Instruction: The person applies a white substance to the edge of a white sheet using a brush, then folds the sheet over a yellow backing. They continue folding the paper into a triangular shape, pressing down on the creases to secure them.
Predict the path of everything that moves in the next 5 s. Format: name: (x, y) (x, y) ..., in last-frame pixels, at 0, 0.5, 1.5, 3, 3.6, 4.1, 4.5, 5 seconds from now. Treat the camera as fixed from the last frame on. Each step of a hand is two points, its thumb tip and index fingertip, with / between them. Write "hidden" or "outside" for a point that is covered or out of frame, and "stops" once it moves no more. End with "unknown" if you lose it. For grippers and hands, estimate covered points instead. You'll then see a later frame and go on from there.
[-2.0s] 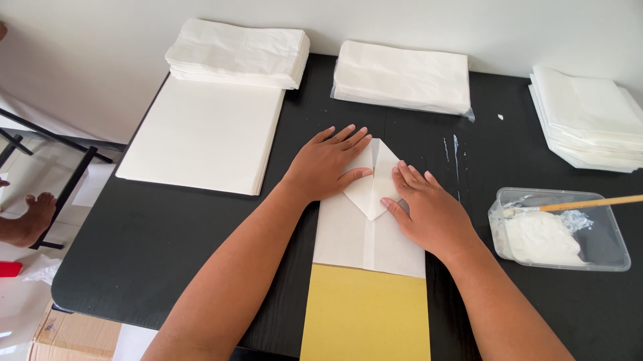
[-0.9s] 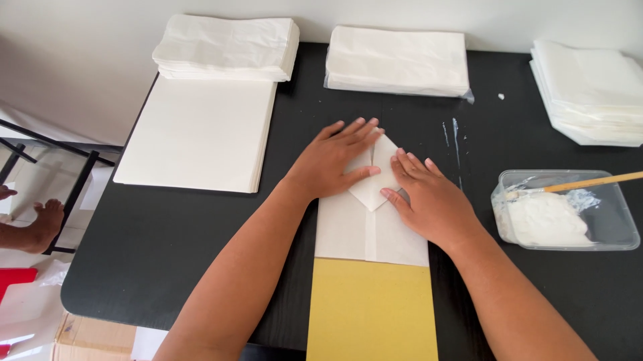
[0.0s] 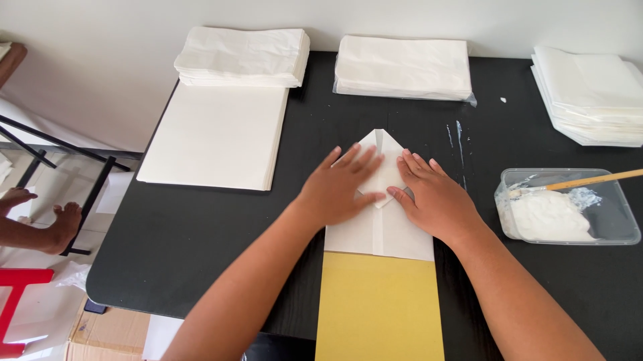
left hand: (381, 195)/(380, 158) (384, 203)/(381, 168) (379, 203)/(384, 170) (377, 194)/(381, 163) (388, 218)/(383, 187) (388, 220)/(388, 179) (371, 198)/(388, 179) (387, 198)/(391, 177)
right hand: (392, 190)/(397, 162) (392, 189)/(397, 163) (404, 182)/(407, 147) (389, 189)/(407, 147) (355, 162)/(347, 149) (386, 145)/(385, 130) (393, 200)/(402, 175) (393, 205)/(396, 181)

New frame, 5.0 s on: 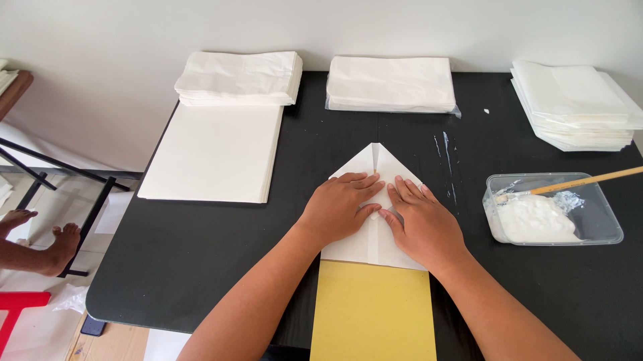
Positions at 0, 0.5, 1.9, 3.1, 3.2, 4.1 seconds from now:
left hand: (379, 205)/(382, 185) (406, 187)/(410, 162) (342, 196)/(329, 165) (378, 246)/(381, 207) (379, 250)/(378, 210) (354, 240)/(372, 210)
right hand: (385, 212)/(388, 189) (386, 214)/(391, 200) (386, 214)/(388, 190) (385, 214)/(387, 192) (391, 210)/(387, 193) (363, 159)/(370, 143)

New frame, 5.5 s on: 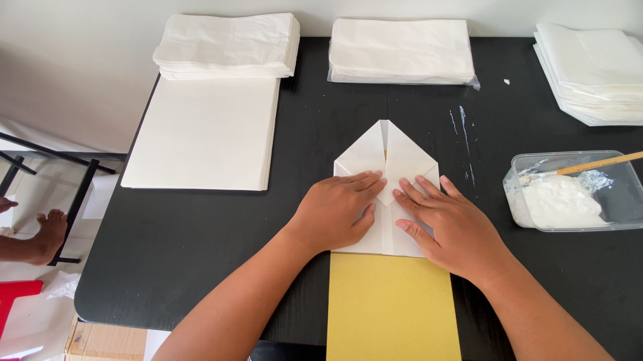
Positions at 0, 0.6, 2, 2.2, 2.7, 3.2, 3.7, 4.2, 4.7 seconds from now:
left hand: (370, 207)/(384, 181) (411, 149)/(404, 129) (381, 196)/(377, 184) (381, 193)/(376, 185) (378, 194)/(376, 180) (374, 177)/(375, 173) (369, 175)/(369, 171) (369, 173)/(368, 168) (370, 187)/(372, 175)
right hand: (399, 224)/(394, 199) (401, 224)/(395, 198) (402, 211)/(395, 188) (393, 206)/(392, 184) (397, 191)/(393, 188) (398, 170)/(397, 169) (408, 175)/(405, 175) (405, 175)/(406, 171) (402, 174)/(397, 161)

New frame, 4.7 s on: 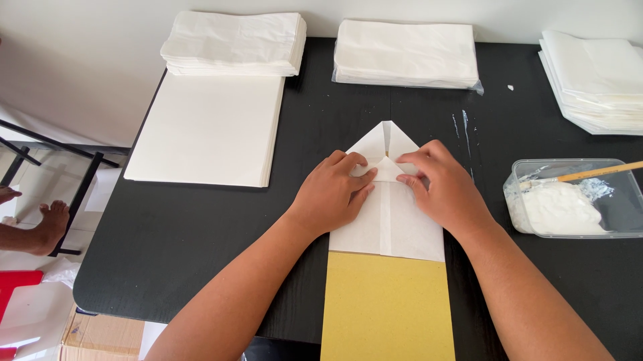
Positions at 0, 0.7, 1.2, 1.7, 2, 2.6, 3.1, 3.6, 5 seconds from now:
white folded paper sheet: (387, 196) (386, 197) (387, 198) (386, 197) (386, 197) (385, 197) (386, 197) (385, 196) (390, 225)
yellow backing card: (387, 308) (387, 308) (387, 308) (387, 308) (387, 308) (387, 308) (387, 308) (387, 308) (394, 329)
left hand: (369, 189)/(372, 177) (367, 198)/(369, 178) (365, 205)/(364, 183) (364, 205)/(364, 183) (363, 205)/(364, 182) (361, 198)/(365, 180) (366, 199)/(365, 179) (356, 160)/(354, 139) (370, 171)/(374, 159)
right hand: (402, 177)/(398, 164) (389, 181)/(386, 163) (386, 185)/(377, 166) (385, 183)/(379, 170) (402, 176)/(394, 152) (408, 177)/(410, 149) (402, 183)/(404, 176) (400, 198)/(401, 180) (403, 211)/(416, 169)

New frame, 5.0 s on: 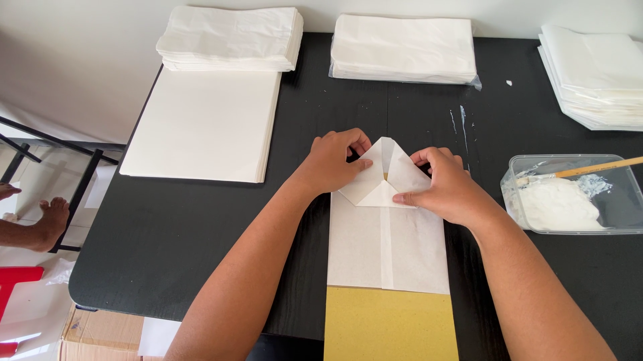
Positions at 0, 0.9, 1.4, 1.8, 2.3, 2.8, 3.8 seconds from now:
left hand: (367, 167)/(370, 154) (391, 143)/(390, 141) (389, 145)/(394, 138) (391, 143)/(393, 136) (392, 143)/(395, 141) (396, 148)/(398, 144) (380, 157)/(385, 150)
right hand: (400, 206)/(413, 164) (398, 202)/(405, 150) (399, 198)/(406, 167) (399, 198)/(407, 170) (397, 197)/(405, 168) (396, 198)/(396, 171) (403, 195)/(397, 168)

